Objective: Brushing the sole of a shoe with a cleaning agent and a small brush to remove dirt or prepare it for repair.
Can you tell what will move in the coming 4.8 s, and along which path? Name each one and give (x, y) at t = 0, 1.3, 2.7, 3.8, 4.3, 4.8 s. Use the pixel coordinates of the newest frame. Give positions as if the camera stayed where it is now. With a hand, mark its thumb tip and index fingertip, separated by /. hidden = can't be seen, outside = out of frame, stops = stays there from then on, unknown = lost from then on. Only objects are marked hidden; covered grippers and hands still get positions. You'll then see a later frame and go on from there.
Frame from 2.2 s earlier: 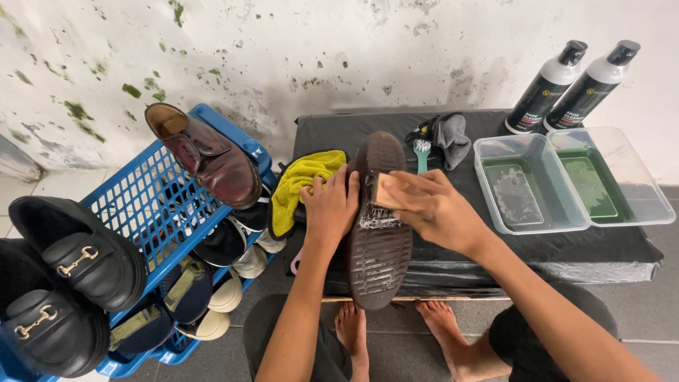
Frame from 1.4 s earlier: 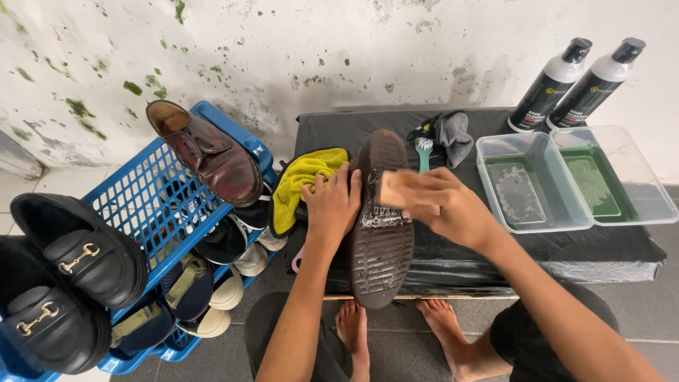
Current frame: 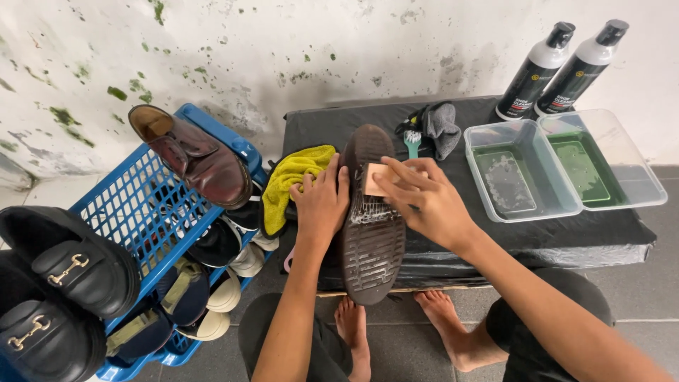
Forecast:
wooden shoe brush: (384, 180) (382, 191) (381, 187) (379, 204) (382, 184) (378, 209)
left hand: (345, 172)/(337, 154) (343, 164)/(333, 184) stops
right hand: (389, 196)/(374, 180) (391, 209)/(374, 190) (384, 206)/(372, 197) (388, 222)/(371, 206) (393, 201)/(375, 186) (386, 222)/(371, 211)

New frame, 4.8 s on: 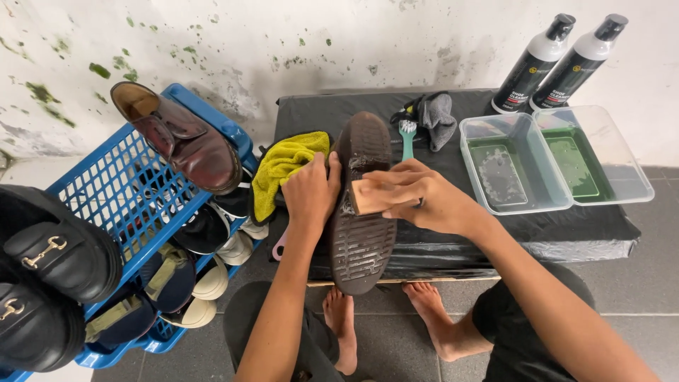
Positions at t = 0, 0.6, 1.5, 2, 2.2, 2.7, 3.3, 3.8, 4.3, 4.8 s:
wooden shoe brush: (371, 196) (367, 176) (366, 169) (359, 188) (358, 187) (374, 168) (378, 169) (381, 183) (388, 192) (392, 175)
left hand: (334, 155)/(323, 176) (333, 155)/(324, 177) (334, 155)/(324, 175) (335, 155)/(323, 175) (331, 155)/(323, 176) (334, 156)/(323, 173) (339, 156)/(328, 139) (338, 156)/(328, 145) stops
right hand: (379, 210)/(364, 198) (374, 196)/(362, 183) (383, 184)/(370, 192) (375, 202)/(367, 210) (374, 200)/(363, 211) (377, 179)/(371, 182) (380, 187)/(374, 177) (383, 203)/(370, 186) (388, 214)/(376, 198) (394, 196)/(385, 188)

